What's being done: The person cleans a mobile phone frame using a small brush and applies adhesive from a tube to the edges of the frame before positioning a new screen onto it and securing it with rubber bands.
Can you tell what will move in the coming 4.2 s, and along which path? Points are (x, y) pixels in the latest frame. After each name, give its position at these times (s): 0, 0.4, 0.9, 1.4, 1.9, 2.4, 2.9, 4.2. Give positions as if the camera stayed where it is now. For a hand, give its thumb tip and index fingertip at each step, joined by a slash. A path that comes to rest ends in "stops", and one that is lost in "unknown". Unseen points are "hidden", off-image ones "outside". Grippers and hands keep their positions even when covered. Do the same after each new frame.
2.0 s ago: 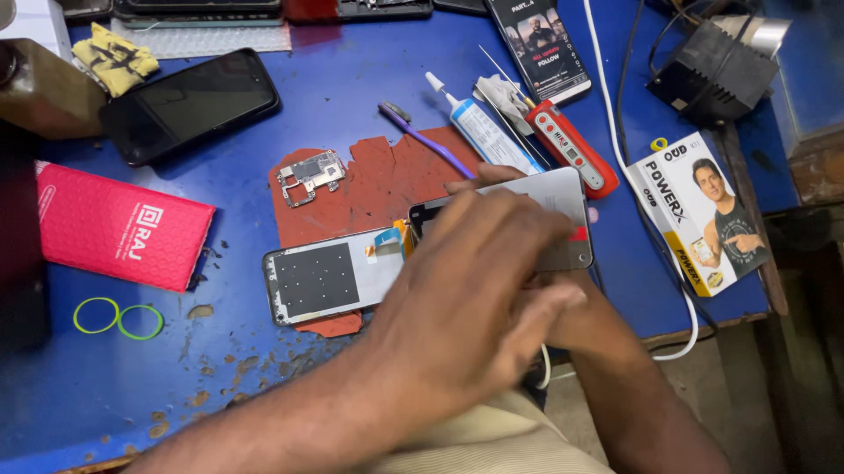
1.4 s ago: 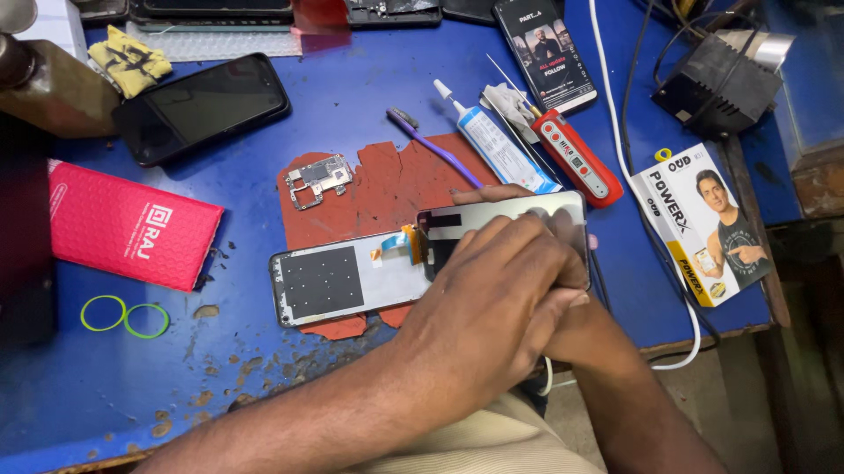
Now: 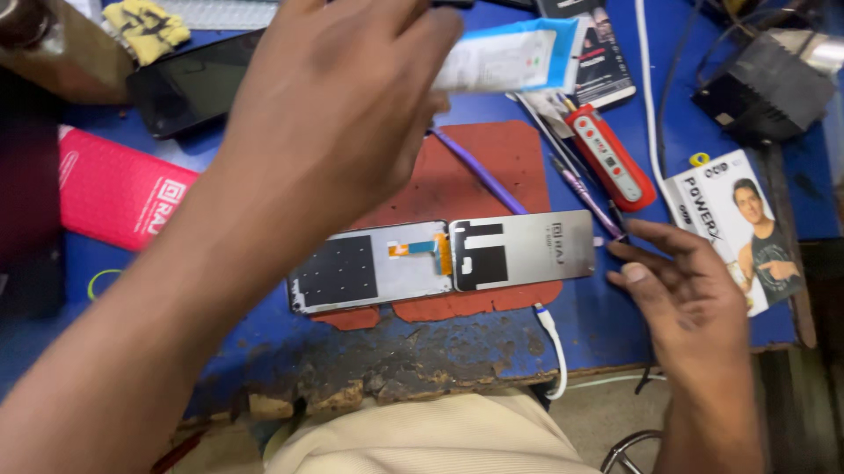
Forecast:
blue adhesive tube: (501, 61) (483, 339) (410, 332) (427, 251) (368, 262) (358, 265) (358, 266) (377, 264)
small white tube cap: hidden hidden (245, 376) (196, 349) hidden hidden hidden hidden
left hand: (419, 100)/(436, 65) (399, 373)/(411, 316) (293, 382)/(267, 370) (240, 346)/(222, 328) (298, 342)/(299, 300) (300, 340)/(305, 300) stops
right hand: (628, 267)/(640, 230) (500, 352)/(484, 304) (449, 339)/(447, 303) (439, 264)/(441, 233) (381, 267)/(373, 243) (366, 273)/(362, 249) (366, 274)/(362, 250) (389, 273)/(381, 253)

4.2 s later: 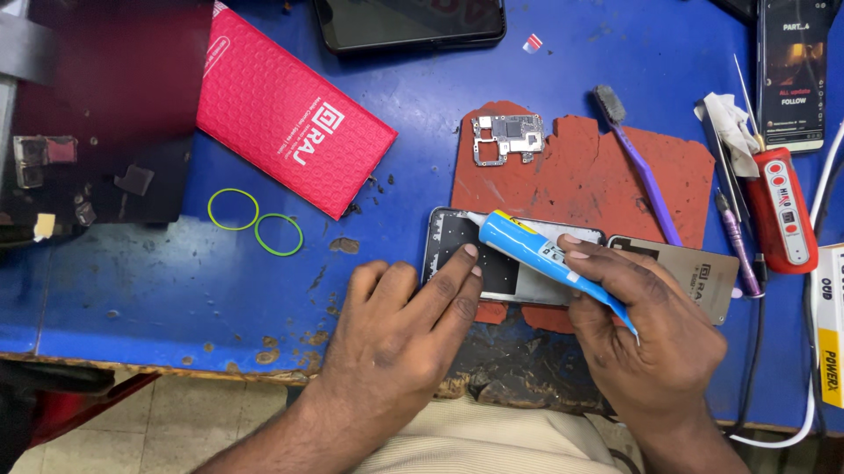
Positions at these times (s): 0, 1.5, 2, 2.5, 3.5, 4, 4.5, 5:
blue adhesive tube: (555, 262) (611, 271) (639, 277) (658, 280) (697, 289) (677, 300) (652, 270) (528, 262)
small white tube cap: hidden hidden hidden hidden hidden hidden (474, 309) (408, 292)
left hand: (448, 317)/(469, 274) (445, 316)/(472, 272) (445, 317)/(474, 272) (447, 317)/(475, 269) (447, 316)/(478, 271) (445, 320)/(475, 273) (461, 318)/(477, 276) (409, 303)/(406, 261)
right hand: (571, 278)/(581, 257) (628, 285)/(640, 261) (664, 287)/(675, 267) (683, 293)/(696, 272) (721, 306)/(741, 294) (712, 335)/(719, 307) (665, 285)/(695, 265) (552, 275)/(556, 250)

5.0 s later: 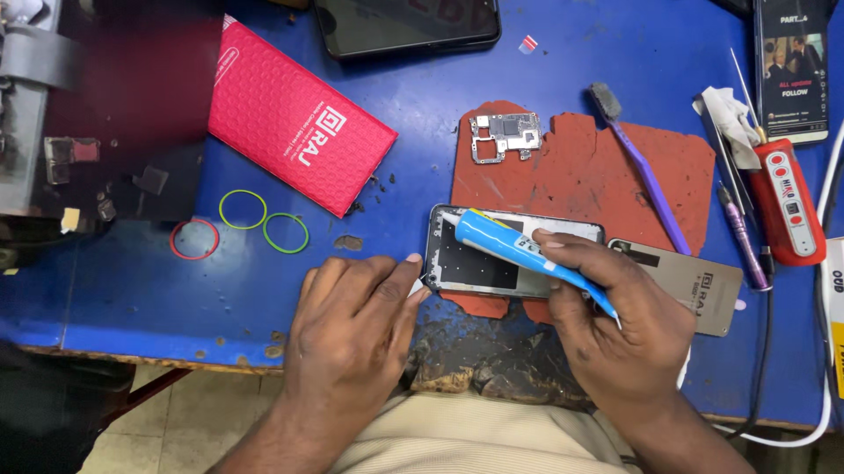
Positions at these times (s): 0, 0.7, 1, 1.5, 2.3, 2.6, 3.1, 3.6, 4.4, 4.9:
blue adhesive tube: (533, 257) (526, 253) (525, 254) (525, 263) (524, 274) (524, 277) (524, 282) (524, 291) (519, 306) (527, 308)
right hand: (557, 270)/(560, 245) (549, 268)/(554, 244) (547, 267)/(552, 243) (544, 276)/(548, 253) (546, 282)/(547, 263) (547, 285)/(545, 265) (549, 292)/(547, 270) (549, 300)/(546, 278) (547, 319)/(540, 295) (549, 321)/(544, 296)

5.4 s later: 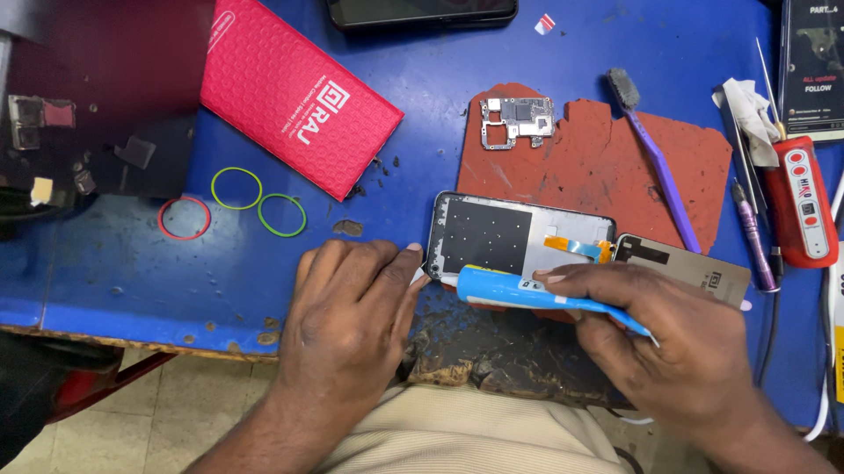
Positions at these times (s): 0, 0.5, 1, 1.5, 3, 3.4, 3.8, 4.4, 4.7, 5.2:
blue adhesive tube: (551, 294) (567, 285) (557, 285) (557, 286) (587, 293) (591, 295) (591, 296) (600, 296) stops
small white tube cap: (417, 276) (415, 275) (412, 275) (412, 276) (436, 287) stops
left hand: (418, 287)/(417, 249) (418, 285)/(416, 249) (417, 284)/(413, 247) (421, 285)/(417, 248) (450, 298)/(450, 277) stops
right hand: (577, 315)/(569, 280) (589, 296)/(586, 266) (581, 300)/(577, 266) (581, 300)/(578, 268) (611, 309)/(607, 277) (613, 310)/(611, 277) (618, 312)/(612, 279) (623, 314)/(620, 278) (631, 313)/(627, 278) (634, 314)/(627, 280)

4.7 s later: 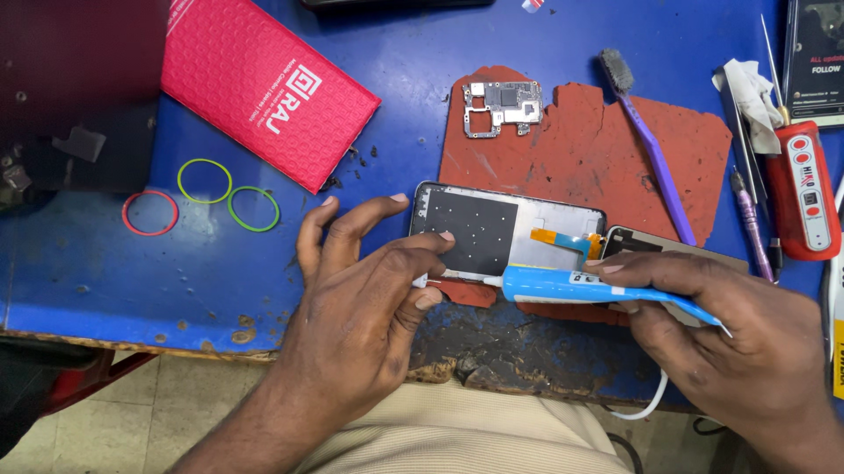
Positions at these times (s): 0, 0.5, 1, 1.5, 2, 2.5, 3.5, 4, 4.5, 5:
blue adhesive tube: (605, 288) (607, 288) (597, 289) (609, 287) (612, 287) (618, 288) (634, 290) (659, 293) (643, 293) (648, 294)
right hand: (633, 305)/(629, 269) (636, 306)/(629, 270) (622, 303)/(618, 268) (635, 305)/(632, 270) (639, 305)/(635, 270) (643, 304)/(642, 269) (660, 301)/(657, 272) (680, 297)/(673, 271) (667, 303)/(667, 273) (670, 302)/(672, 274)

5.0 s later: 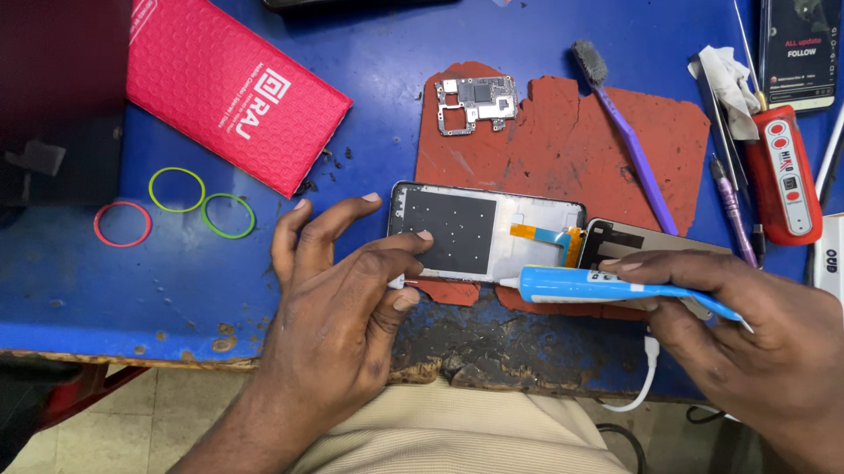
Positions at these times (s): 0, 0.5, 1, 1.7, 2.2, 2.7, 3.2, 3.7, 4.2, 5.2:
replacement phone screen: (654, 248) (654, 248) (654, 248) (654, 248) (654, 248) (654, 248) (695, 241) (678, 228) (423, 137) (444, 157)
blue adhesive tube: (625, 287) (632, 288) (648, 289) (678, 294) (690, 303) (799, 217) (770, 226) (740, 235) (708, 244) (715, 305)
small white tube cap: (397, 282) (397, 279) (397, 280) (396, 280) (414, 281) (453, 198) (491, 116) stops
left hand: (414, 288)/(416, 267) (414, 286)/(417, 266) (413, 284)/(416, 264) (414, 284)/(413, 265) (430, 281)/(430, 260) (493, 189)/(524, 160) (624, 311)/(640, 271) (685, 331)/(721, 192) (501, 315)/(465, 83) (546, 292)/(521, 88)
right hand: (646, 295)/(646, 266) (653, 294)/(649, 270) (665, 294)/(657, 269) (706, 304)/(693, 277) (732, 328)/(710, 289) (792, 242)/(778, 227) (680, 137)/(701, 111) (657, 162)/(709, 130) (738, 248)/(843, 237) (731, 305)/(834, 303)

